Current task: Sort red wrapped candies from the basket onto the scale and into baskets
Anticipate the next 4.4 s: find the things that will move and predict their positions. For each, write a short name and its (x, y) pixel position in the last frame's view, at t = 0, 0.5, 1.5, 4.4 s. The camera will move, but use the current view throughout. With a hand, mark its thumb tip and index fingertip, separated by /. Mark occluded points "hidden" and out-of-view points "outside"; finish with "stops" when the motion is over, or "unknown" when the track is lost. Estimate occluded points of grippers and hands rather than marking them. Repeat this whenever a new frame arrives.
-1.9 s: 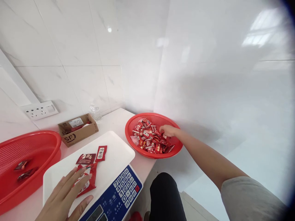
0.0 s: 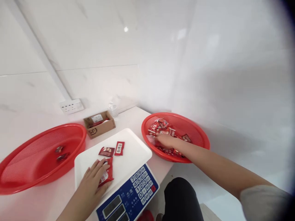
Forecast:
red plastic basket: hidden outside outside (9, 214)
small orange-red candy packet: hidden (128, 155) (116, 165) (116, 165)
left hand: (106, 179)/(109, 166) (113, 179)/(112, 159) (108, 160)/(109, 147) outside
right hand: (155, 143)/(157, 142) (129, 152)/(126, 148) (157, 152)/(155, 146) (156, 154)/(156, 146)

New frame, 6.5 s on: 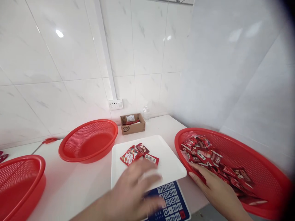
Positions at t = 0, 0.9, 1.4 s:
large red snack packet: (130, 156) (136, 149) hidden

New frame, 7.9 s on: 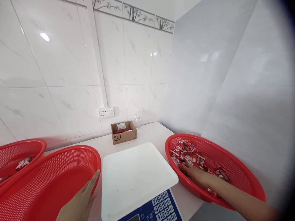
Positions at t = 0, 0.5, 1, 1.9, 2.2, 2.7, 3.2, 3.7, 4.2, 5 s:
small red candy with gold print: hidden hidden hidden (135, 166) (134, 171) (133, 170) (132, 174) (129, 172) (129, 170) (124, 170)
dark red COCO candy: hidden hidden hidden (143, 160) (144, 159) (142, 170) (141, 172) (143, 176) (144, 172) (141, 175)

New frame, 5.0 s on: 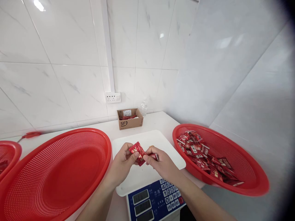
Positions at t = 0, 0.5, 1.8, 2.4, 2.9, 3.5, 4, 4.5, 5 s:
small red candy with gold print: (137, 152) (135, 158) (136, 156) (136, 156) (136, 156) (136, 156) (136, 156) (133, 151) (137, 151)
dark red COCO candy: (153, 158) (154, 159) (145, 167) (146, 166) (146, 166) (146, 166) (146, 166) (146, 166) (145, 163)
red and yellow candy: hidden hidden (145, 156) (147, 157) (147, 157) (147, 157) (147, 157) (150, 161) (151, 160)
red candy with white dots: hidden hidden hidden hidden (199, 149) (148, 150) (146, 149) stops
left hand: (139, 150)/(137, 152) (133, 153)/(133, 144) (145, 172)/(146, 160) (141, 161)/(141, 151) (141, 163)/(143, 153) (139, 165)/(138, 151) (140, 165)/(139, 151) (140, 163)/(139, 154) (138, 162)/(144, 156)
right hand: (144, 155)/(146, 158) (150, 165)/(146, 147) (150, 167)/(142, 160) (201, 168)/(193, 151) (198, 150)/(198, 149) (156, 150)/(149, 145) (151, 160)/(145, 158) (147, 175)/(142, 151) (147, 170)/(141, 155)

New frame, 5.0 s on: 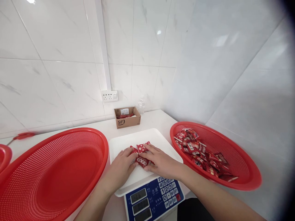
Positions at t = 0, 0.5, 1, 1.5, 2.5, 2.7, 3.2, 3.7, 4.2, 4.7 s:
small red candy with gold print: (134, 150) (134, 152) (133, 150) (134, 150) (135, 151) (135, 150) (138, 156) stops
left hand: (135, 161)/(141, 155) (139, 167)/(142, 156) (138, 167)/(144, 162) (138, 166)/(144, 163) (137, 166)/(145, 161) (138, 167)/(146, 158) (138, 162)/(143, 154) (137, 157)/(138, 148) stops
right hand: (144, 169)/(139, 153) (145, 162)/(140, 152) (149, 157)/(142, 150) (146, 152)/(139, 147) (145, 155)/(140, 149) (147, 157)/(142, 148) (160, 147)/(154, 141) (202, 173)/(192, 153) (199, 153)/(197, 149) (206, 142)/(200, 139)

